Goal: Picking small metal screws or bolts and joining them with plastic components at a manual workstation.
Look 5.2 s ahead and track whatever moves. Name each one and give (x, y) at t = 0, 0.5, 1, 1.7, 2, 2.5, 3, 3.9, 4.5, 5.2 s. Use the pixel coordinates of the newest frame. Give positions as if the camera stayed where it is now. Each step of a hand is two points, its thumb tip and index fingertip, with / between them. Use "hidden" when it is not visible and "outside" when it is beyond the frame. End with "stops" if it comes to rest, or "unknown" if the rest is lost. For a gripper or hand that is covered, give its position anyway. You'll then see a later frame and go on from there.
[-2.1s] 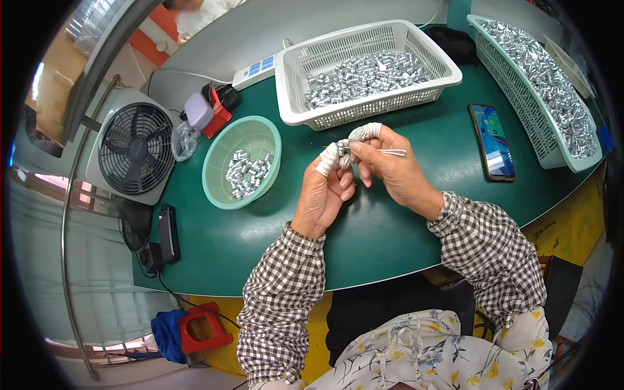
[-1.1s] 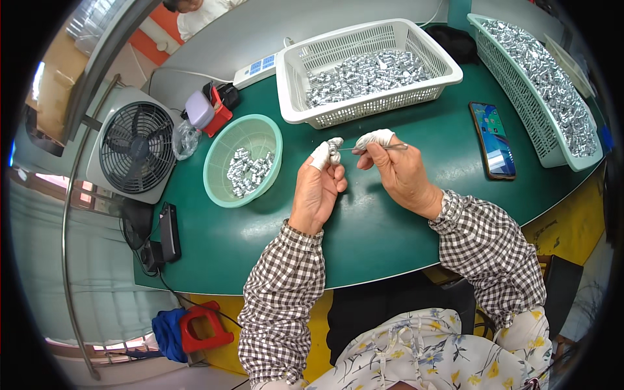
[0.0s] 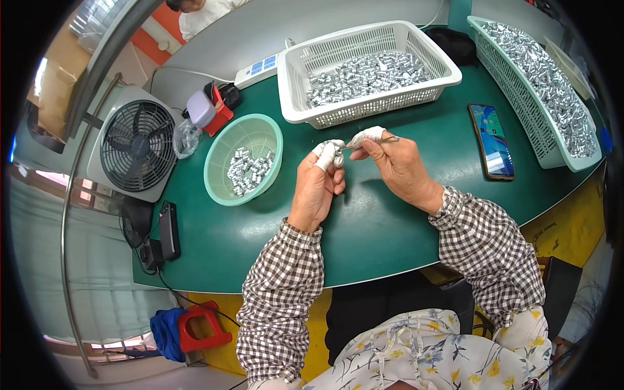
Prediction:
thin metal needle file: (369, 143) (365, 152) (362, 147) (367, 129) (375, 131) (393, 120) (387, 121) (382, 131) (386, 154) (382, 148)
small silver metal part: (338, 150) (341, 151) (336, 151) (335, 151) (323, 151) hidden hidden (334, 145) (348, 150) (354, 150)
left hand: (330, 148)/(341, 147) (332, 147)/(343, 147) (328, 150)/(335, 150) (329, 150)/(336, 150) (320, 146)/(328, 146) (325, 150)/(325, 145) (343, 132)/(331, 133) (329, 143)/(336, 133) (340, 149)/(349, 140) (345, 149)/(356, 149)
right hand: (361, 151)/(355, 147) (361, 149)/(352, 146) (357, 145)/(350, 146) (365, 127)/(355, 140) (373, 122)/(363, 136) (390, 116)/(385, 127) (386, 113)/(383, 124) (388, 124)/(380, 132) (377, 157)/(374, 148) (379, 147)/(375, 144)

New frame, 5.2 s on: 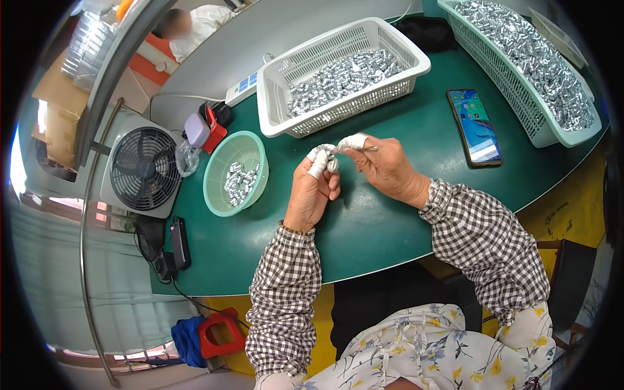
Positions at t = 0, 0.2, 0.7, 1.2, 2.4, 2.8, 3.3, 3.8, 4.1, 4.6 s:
thin metal needle file: (353, 149) (358, 141) (346, 152) (363, 118) (361, 123) (355, 150) (354, 168) (360, 154) (367, 128) (370, 117)
small silver metal part: (331, 154) (333, 151) (322, 160) (324, 155) (311, 145) (307, 149) (319, 154) (331, 157) (308, 148) (317, 133)
left hand: (322, 154)/(333, 152) (323, 155)/(334, 153) (314, 157)/(326, 158) (315, 150)/(322, 154) (300, 143)/(311, 140) (298, 149)/(310, 143) (309, 153)/(324, 149) (325, 157)/(333, 157) (307, 150)/(314, 146) (327, 137)/(320, 135)
right hand: (348, 149)/(346, 146) (347, 153)/(345, 147) (336, 153)/(336, 152) (364, 109)/(362, 121) (358, 123)/(357, 127) (351, 151)/(346, 149) (349, 170)/(343, 162) (351, 156)/(346, 155) (362, 127)/(355, 141) (369, 111)/(364, 123)

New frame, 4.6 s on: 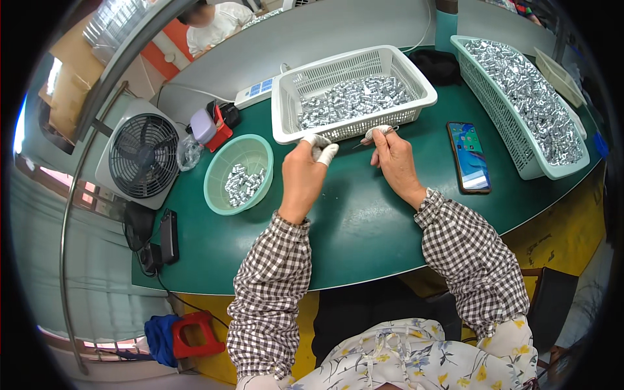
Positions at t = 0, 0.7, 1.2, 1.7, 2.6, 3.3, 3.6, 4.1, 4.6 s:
thin metal needle file: (374, 138) (362, 153) (361, 174) (359, 174) (348, 195) stops
small silver metal part: (323, 147) (317, 161) (329, 171) stops
left hand: (332, 153)/(325, 149) (316, 163)/(321, 158) (334, 177)/(333, 166) (339, 179)/(336, 168) (336, 185)/(333, 169) (337, 186)/(332, 169) (337, 186)/(332, 169) (333, 181)/(329, 166) (329, 180)/(327, 163)
right hand: (374, 133)/(367, 144) (364, 153)/(358, 156) (357, 174)/(351, 171) (355, 175)/(349, 171) (348, 189)/(341, 183) (346, 196)/(338, 187) stops

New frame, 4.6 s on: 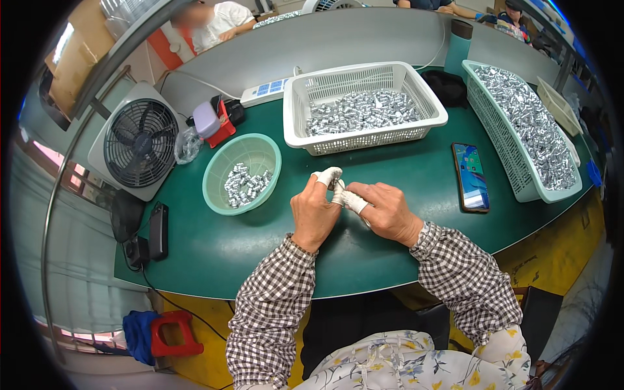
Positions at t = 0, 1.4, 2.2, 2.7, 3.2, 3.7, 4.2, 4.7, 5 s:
thin metal needle file: (354, 206) (337, 202) (339, 193) (379, 153) (384, 145) (385, 150) (384, 141) (380, 147) (384, 150)
small silver metal part: (337, 183) hidden hidden (330, 164) hidden hidden hidden hidden hidden
left hand: (336, 188)/(337, 171) (332, 191)/(333, 174) (329, 189)/(331, 172) (332, 170)/(327, 164) (344, 170)/(334, 166) (344, 170)/(334, 167) (341, 121)/(329, 119) (250, 136)/(247, 132) (241, 169)/(240, 161)
right hand: (356, 208)/(349, 198) (341, 201)/(341, 195) (342, 197)/(342, 191) (372, 159)/(375, 157) (380, 148)/(383, 150) (381, 149)/(383, 153) (385, 143)/(383, 150) stops

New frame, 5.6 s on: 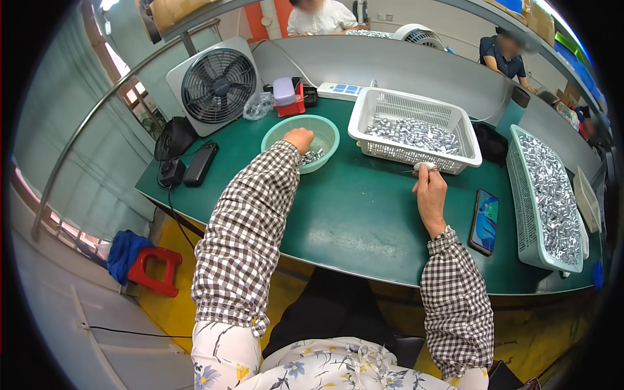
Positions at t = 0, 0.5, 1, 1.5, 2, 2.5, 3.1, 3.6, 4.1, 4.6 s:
thin metal needle file: (419, 171) (419, 173) (410, 180) (399, 199) (401, 195) (399, 195) (395, 200) (388, 196) (379, 190) (382, 188)
small silver metal part: hidden (344, 127) (379, 168) (374, 177) (378, 178) (379, 182) (376, 176) (375, 173) (377, 178) (375, 172)
left hand: (303, 148)/(306, 144) (344, 140)/(344, 132) (374, 170)/(380, 167) (376, 185)/(375, 175) (380, 186)/(378, 174) (379, 189)/(379, 177) (374, 183)/(376, 169) (371, 168)/(379, 172) (373, 171)/(383, 186) (371, 166)/(380, 178)
right hand: (421, 169)/(417, 173) (418, 170)/(413, 174) (407, 180)/(404, 173) (393, 198)/(393, 191) (396, 194)/(394, 189) (397, 192)/(393, 188) (395, 198)/(387, 195) (392, 204)/(384, 199) (379, 208)/(380, 203) (376, 192)/(374, 191)

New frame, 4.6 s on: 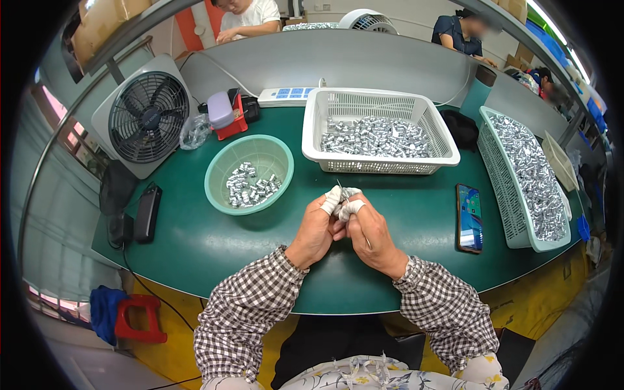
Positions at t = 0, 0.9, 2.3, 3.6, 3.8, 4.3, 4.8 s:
thin metal needle file: (354, 214) (343, 203) (339, 199) (334, 198) (331, 206) (329, 201) (335, 197)
small silver metal part: (342, 195) (342, 195) (336, 192) (331, 193) stops
left hand: (336, 189)/(349, 202) (334, 190)/(350, 198) (328, 187)/(343, 188) (322, 185)/(336, 192) stops
right hand: (347, 219)/(345, 219) (339, 229)/(346, 227) (336, 224)/(343, 223) (333, 225)/(339, 226) stops

